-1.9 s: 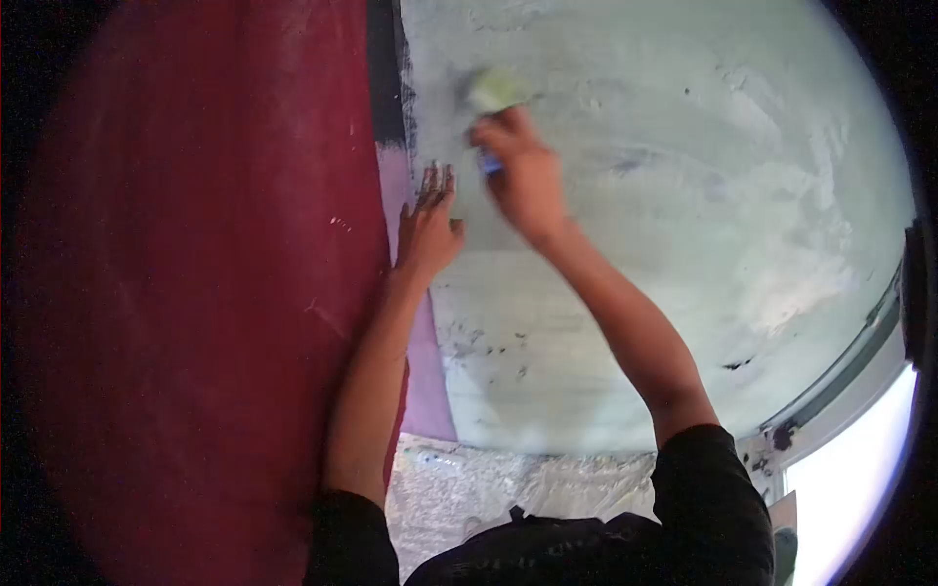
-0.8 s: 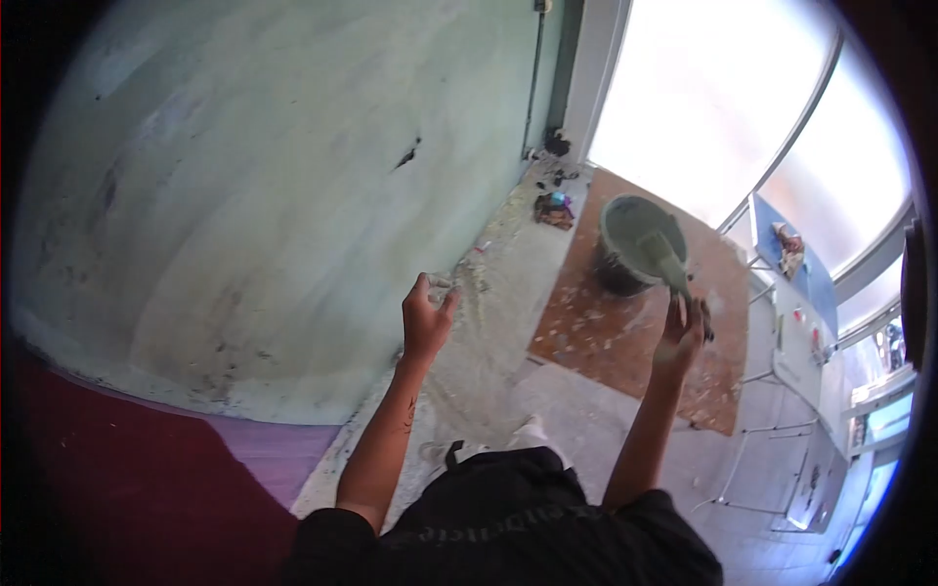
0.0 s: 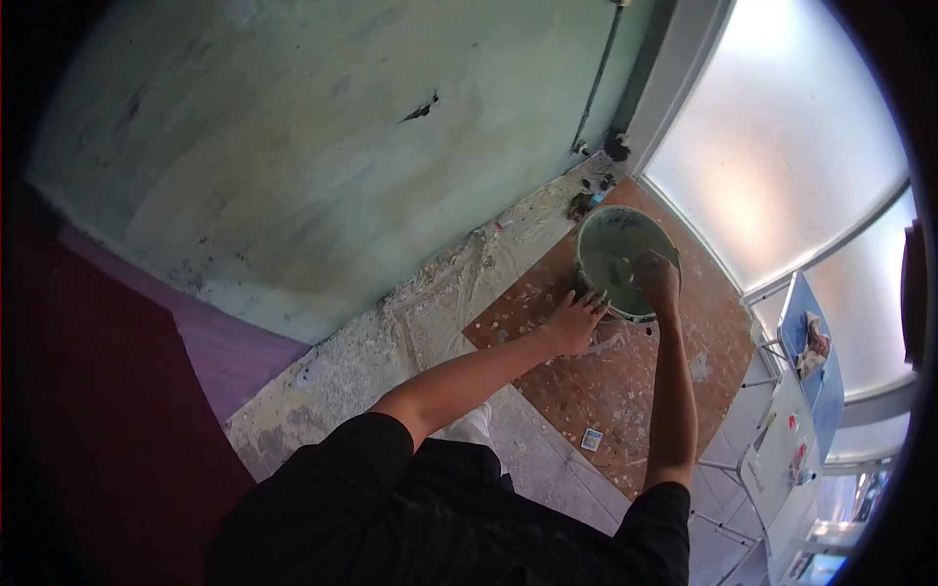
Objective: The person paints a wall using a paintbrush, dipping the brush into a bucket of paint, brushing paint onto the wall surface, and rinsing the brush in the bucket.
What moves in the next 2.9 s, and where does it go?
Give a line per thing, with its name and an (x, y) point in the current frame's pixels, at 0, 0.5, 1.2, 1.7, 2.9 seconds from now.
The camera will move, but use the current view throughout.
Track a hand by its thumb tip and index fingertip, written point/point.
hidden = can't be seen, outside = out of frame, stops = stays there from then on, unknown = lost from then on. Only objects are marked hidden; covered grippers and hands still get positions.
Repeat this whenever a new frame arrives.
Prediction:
paintbrush with green paint: (627, 272) (639, 268) (678, 263) (685, 293) (361, 234)
right hand: (639, 263)/(640, 262) (641, 256)/(648, 254) (688, 271)/(683, 268) (705, 293)/(691, 292) (378, 259)/(379, 249)

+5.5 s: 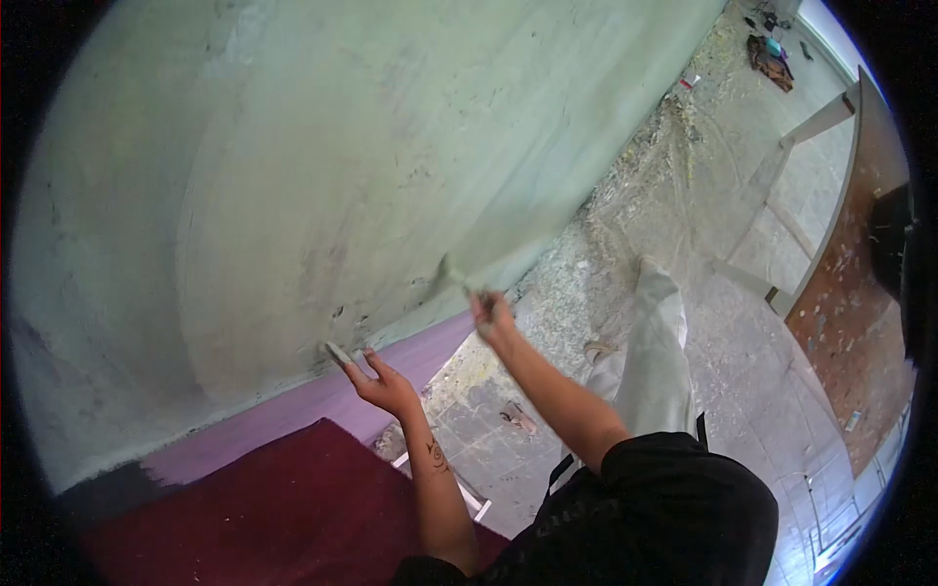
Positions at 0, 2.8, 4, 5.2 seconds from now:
paintbrush with green paint: (460, 284) (469, 302) (511, 175) hidden
left hand: (367, 351)/(335, 345) (316, 366)/(303, 361) (346, 429)/(331, 414) (505, 449)/(515, 448)
right hand: (488, 290)/(484, 291) (491, 298)/(490, 301) (546, 192)/(538, 189) unknown

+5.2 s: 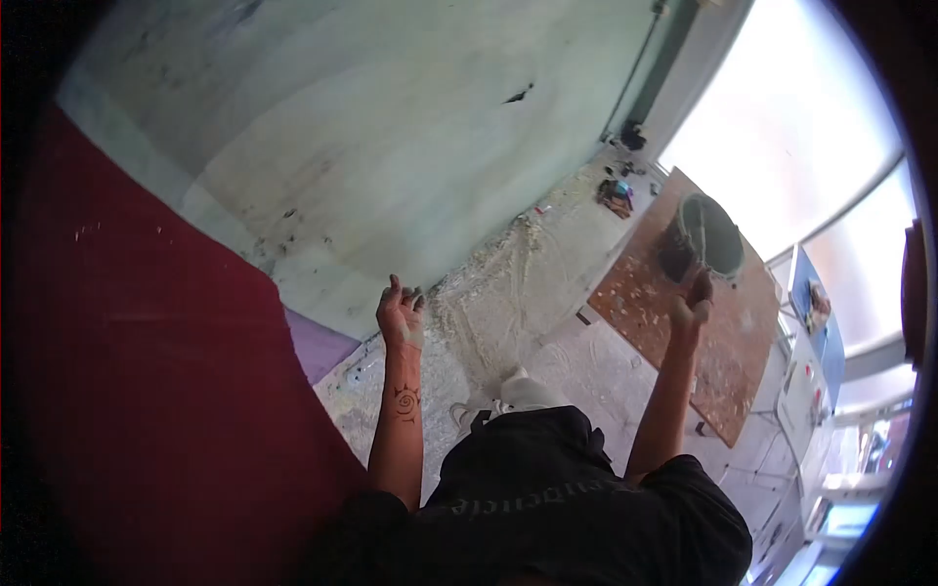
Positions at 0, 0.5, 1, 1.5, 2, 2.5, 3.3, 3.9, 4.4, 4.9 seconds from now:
paintbrush with green paint: (701, 249) (761, 292) (764, 261) (760, 265) (735, 238) (700, 245) (749, 228) (769, 233) (757, 225) (615, 239)
left hand: (395, 279)/(399, 290) (545, 255)/(544, 267) (699, 222)/(705, 230) (723, 219)/(721, 224) (719, 259)/(716, 246) (706, 285)/(705, 257) (708, 284)/(710, 255) (708, 285)/(711, 256) (687, 281)/(685, 254) (520, 293)/(511, 290)
right hand: (705, 277)/(704, 262) (761, 322)/(763, 311) (772, 287)/(770, 278) (769, 292)/(767, 283) (742, 239)/(737, 234) (700, 238)/(702, 238) (756, 229)/(751, 228) (779, 239)/(775, 236) (769, 243)/(764, 235) (633, 252)/(624, 246)

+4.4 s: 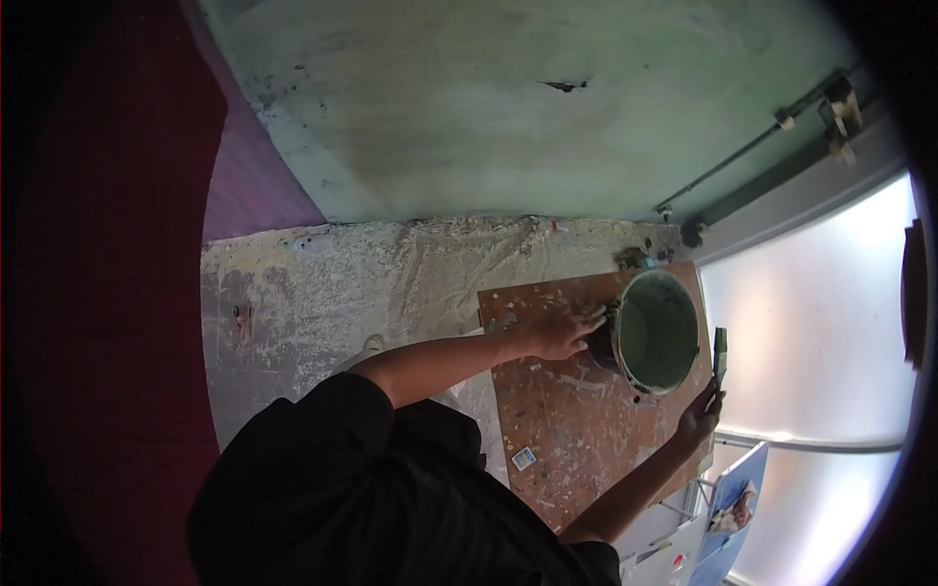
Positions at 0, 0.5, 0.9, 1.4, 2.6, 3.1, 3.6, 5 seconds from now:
paintbrush with green paint: (720, 363) (522, 237) (307, 169) (299, 176) (356, 179) (522, 171) (427, 175) (373, 162)
left hand: (579, 345)/(599, 316) (388, 216)/(393, 214) (304, 175)/(311, 182) (298, 180)/(299, 187) (329, 210)/(328, 213) (405, 203)/(403, 205) (392, 185)/(390, 186) (357, 187)/(356, 189)
right hand: (719, 392)/(720, 381) (528, 261)/(526, 250) (322, 194)/(318, 186) (309, 188)/(307, 191) (362, 190)/(359, 192) (520, 184)/(521, 182) (426, 191)/(429, 184) (383, 173)/(383, 171)

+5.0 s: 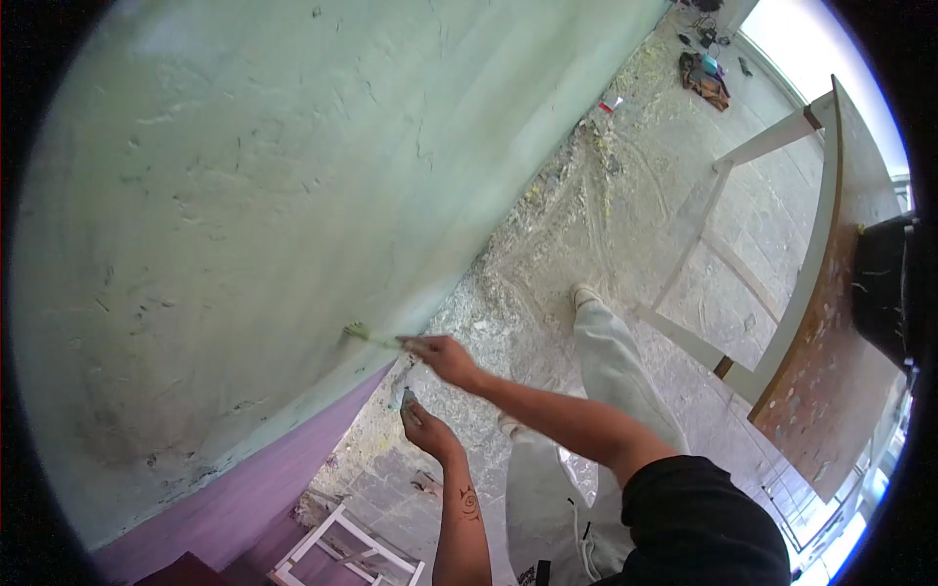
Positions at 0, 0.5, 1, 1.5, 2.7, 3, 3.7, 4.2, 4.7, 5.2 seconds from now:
paintbrush with green paint: (383, 340) (645, 11) (379, 327) outside (620, 46) (460, 229) (573, 58) (432, 295) (420, 296) (481, 221)
left hand: (415, 401)/(411, 391) (502, 229)/(495, 225) (422, 421)/(420, 413) (480, 302)/(475, 293) (504, 319)/(502, 313) (456, 396)/(456, 388) (490, 225)/(480, 213) (422, 383)/(418, 369) (406, 427)/(406, 417) (408, 392)/(405, 381)
right hand: (415, 339)/(409, 328) (650, 26)/(645, 27) (412, 333)/(409, 321) outside (622, 56)/(616, 54) (478, 258)/(471, 246) (597, 96)/(590, 78) (462, 320)/(452, 307) (451, 313)/(441, 300) (495, 248)/(492, 235)

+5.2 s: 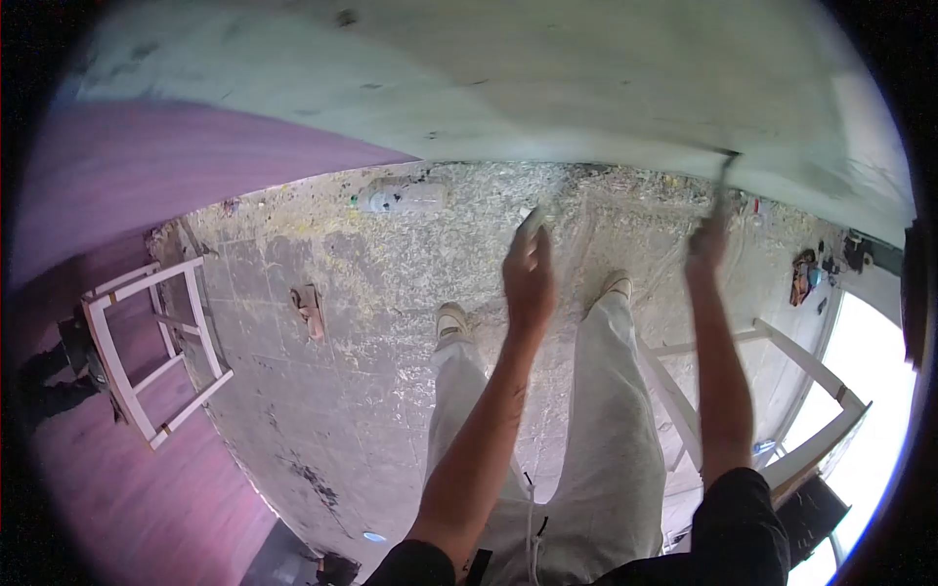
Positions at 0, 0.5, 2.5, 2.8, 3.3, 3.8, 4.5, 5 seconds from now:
paintbrush with green paint: (723, 183) (380, 156) (417, 159) (503, 153) (797, 210) (443, 162) hidden hidden
left hand: (542, 234)/(535, 214) (393, 314)/(394, 297) (392, 307)/(394, 291) (388, 295)/(391, 277) (594, 223)/(591, 208) (385, 303)/(385, 287) outside/(670, 563) unknown
right hand: (709, 211)/(709, 198) (407, 194)/(401, 197) (431, 202)/(429, 183) (518, 191)/(520, 173) (788, 227)/(788, 219) (463, 192)/(462, 181) unknown

